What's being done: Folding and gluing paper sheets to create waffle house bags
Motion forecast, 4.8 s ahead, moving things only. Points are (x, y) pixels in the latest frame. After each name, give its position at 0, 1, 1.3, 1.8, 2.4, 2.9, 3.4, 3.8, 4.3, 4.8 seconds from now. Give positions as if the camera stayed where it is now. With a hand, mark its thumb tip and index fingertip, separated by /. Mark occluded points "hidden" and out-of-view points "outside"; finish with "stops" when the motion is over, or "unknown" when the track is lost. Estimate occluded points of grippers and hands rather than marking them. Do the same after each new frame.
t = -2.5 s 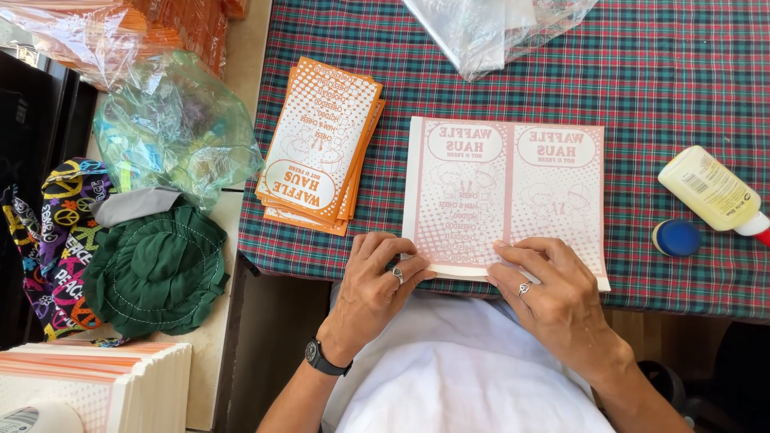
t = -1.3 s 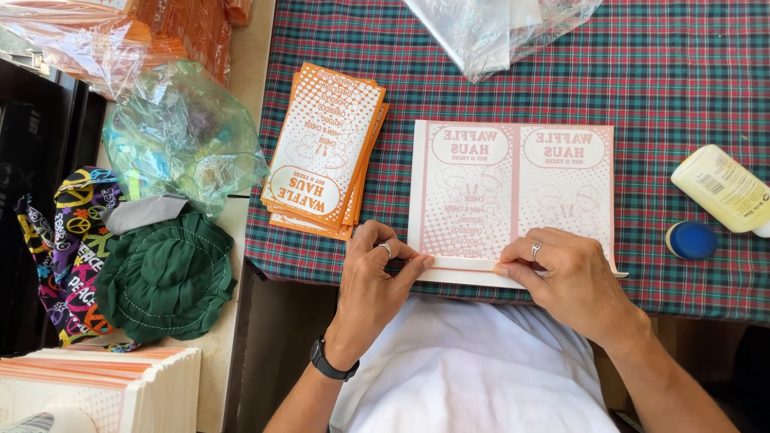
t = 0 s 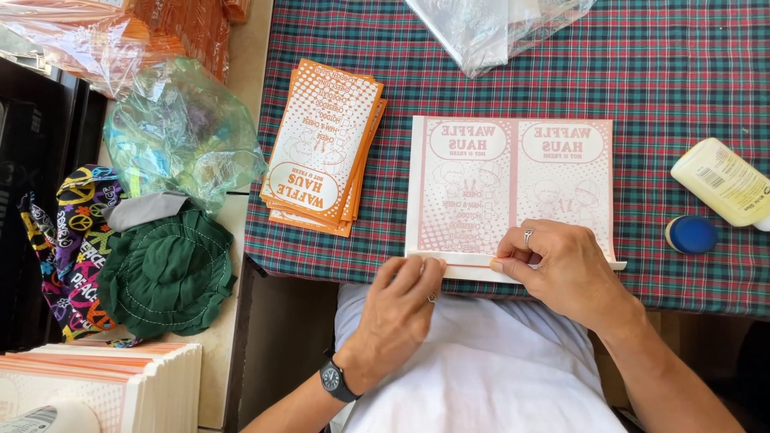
left hand: (419, 283)/(438, 272) (435, 293)/(479, 262) (440, 290)/(480, 264) (442, 290)/(491, 262) (482, 317)/(515, 258) (481, 308)/(512, 260) (480, 301)/(514, 260) (454, 289)/(511, 258) (443, 283)/(516, 259) (454, 291)/(511, 258)
right hand: (496, 265)/(505, 264) (518, 267)/(524, 262) (518, 266)/(519, 258) (521, 268)/(530, 255) (541, 263)/(548, 262) (571, 271)/(578, 270) (564, 272)/(579, 266) (585, 271)/(593, 265) (600, 269)/(612, 249) (665, 241)/(685, 234)

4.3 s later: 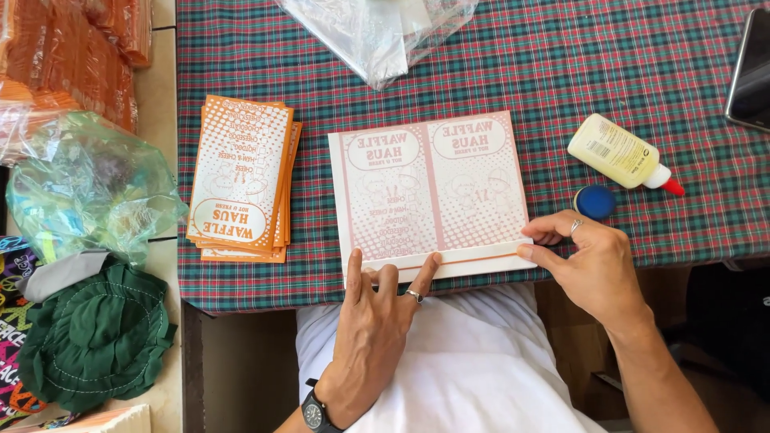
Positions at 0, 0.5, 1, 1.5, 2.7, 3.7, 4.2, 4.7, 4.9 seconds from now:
printed Waffle Haus paper sheet: (428, 192) (429, 195) (425, 195) (423, 197) (412, 199) (409, 200) (409, 200) (410, 197) (418, 195)
small round blue-lidded jar: (593, 202) (595, 206) (453, 266) (453, 268) (423, 269) (376, 267) (346, 272) (346, 271) (315, 269)
left hand: (381, 290)/(440, 255) (393, 296)/(438, 255) (403, 301)/(435, 255) (403, 298)/(436, 256) (382, 295)/(400, 266) (402, 297)/(384, 266) (366, 282)/(355, 276) (367, 289)/(353, 279) (332, 284)/(317, 273)
right hand: (520, 249)/(527, 230) (572, 214)/(585, 205) (437, 283)/(436, 260) (439, 284)/(440, 266) (416, 287)/(417, 244) (419, 286)/(414, 265) (421, 274)/(416, 269) stops

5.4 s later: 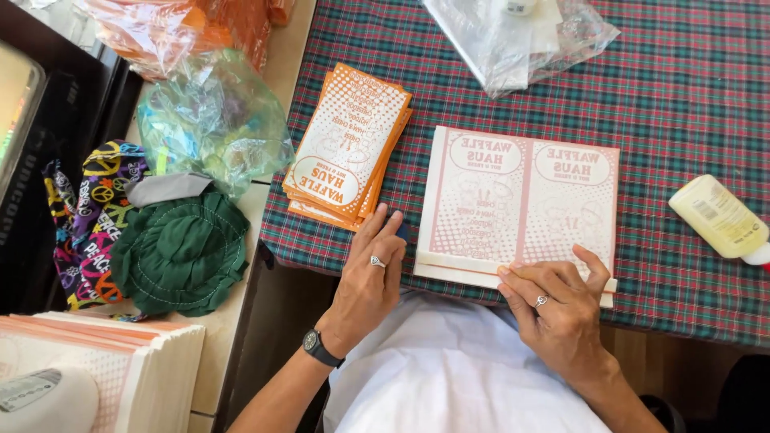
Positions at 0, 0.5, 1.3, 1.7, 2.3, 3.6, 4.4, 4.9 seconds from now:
printed Waffle Haus paper sheet: (521, 207) (523, 209) (518, 213) (505, 197) (524, 186) (520, 185) stops
left hand: (399, 251)/(404, 248) (433, 254)/(423, 265) (428, 246)/(439, 227) (477, 263)/(485, 261) (506, 279)/(507, 283) (556, 261)/(543, 265) stops
right hand: (499, 280)/(500, 275) (504, 280)/(504, 280) (534, 272)/(528, 268) (570, 232)/(562, 232) (591, 276)/(587, 280) (585, 274)/(588, 278) (584, 272)/(586, 279) (578, 273)/(590, 283)

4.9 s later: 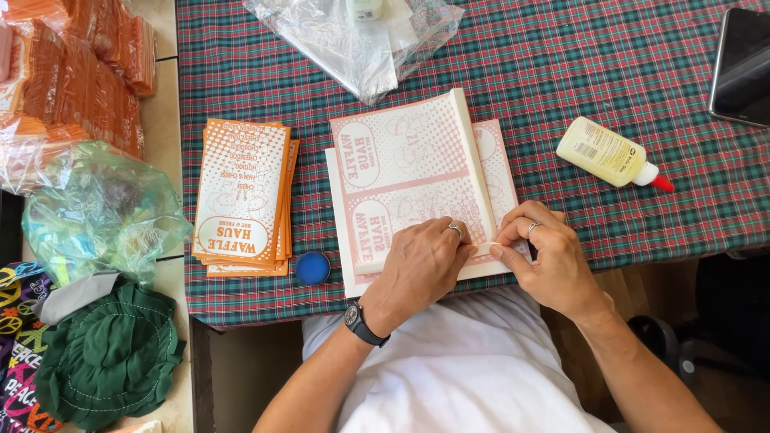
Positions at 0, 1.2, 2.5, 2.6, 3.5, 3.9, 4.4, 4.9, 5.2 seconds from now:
small round blue-lidded jar: (312, 267) (312, 267) (312, 267) (312, 267) (312, 267) (314, 266) (381, 276) (331, 276) (436, 266)
left hand: (466, 246)/(458, 253) (470, 246)/(454, 237) (371, 262)/(367, 260) (373, 262)/(367, 257) (355, 270)/(375, 268) (322, 273)/(312, 253) (390, 287)/(385, 267) (343, 283)/(334, 263) (449, 280)/(443, 257)
right hand: (492, 247)/(504, 253) (516, 270)/(479, 265) (459, 281)/(442, 264) (454, 282)/(437, 267) (445, 282)/(424, 266) (447, 280)/(425, 267) (443, 286)/(425, 267) (447, 288)/(425, 269) (454, 303)/(466, 259)

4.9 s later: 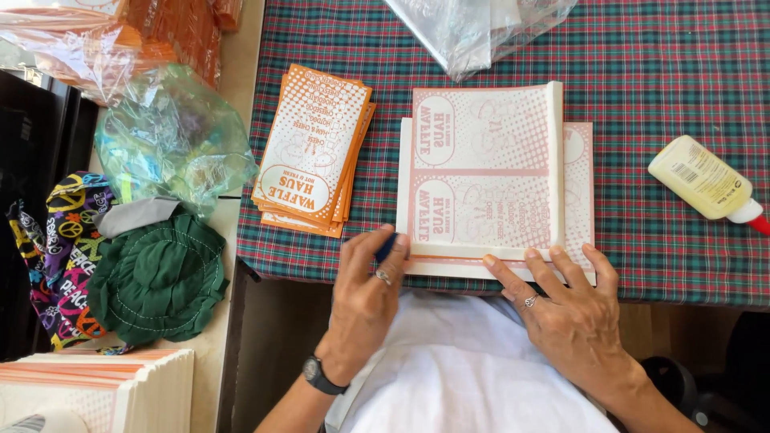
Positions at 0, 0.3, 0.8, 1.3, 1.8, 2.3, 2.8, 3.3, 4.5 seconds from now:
small round blue-lidded jar: (385, 248) (496, 259) (426, 252) (373, 246) (409, 247) (463, 251) (515, 259) (442, 258) (600, 268)
left hand: (403, 256)/(404, 234) (518, 275)/(516, 251) (447, 258)/(446, 246) (398, 252)/(392, 231) (429, 256)/(424, 235) (474, 275)/(483, 248) (520, 279)/(529, 254) (451, 266)/(450, 243) (494, 282)/(477, 253)
right hand: (507, 284)/(490, 260) (508, 300)/(541, 258) (512, 294)/(541, 254) (511, 294)/(554, 248) (514, 293)/(555, 248) (516, 292)/(556, 248) (517, 294)/(556, 247) (511, 302)/(547, 249) (584, 272)/(602, 259)

